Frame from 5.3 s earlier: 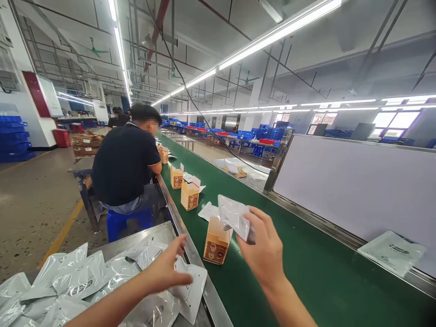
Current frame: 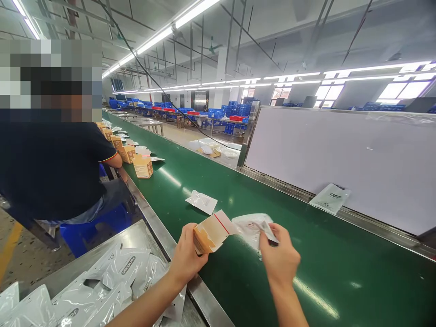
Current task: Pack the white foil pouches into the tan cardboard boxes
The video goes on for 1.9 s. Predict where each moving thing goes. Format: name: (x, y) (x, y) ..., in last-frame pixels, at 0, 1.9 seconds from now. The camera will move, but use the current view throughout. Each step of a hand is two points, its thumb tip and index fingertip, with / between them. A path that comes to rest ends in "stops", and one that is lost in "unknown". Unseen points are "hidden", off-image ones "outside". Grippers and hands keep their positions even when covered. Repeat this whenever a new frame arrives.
left hand: (202, 250)/(200, 227) (246, 284)/(247, 288)
right hand: (263, 232)/(266, 226) (288, 287)/(286, 272)

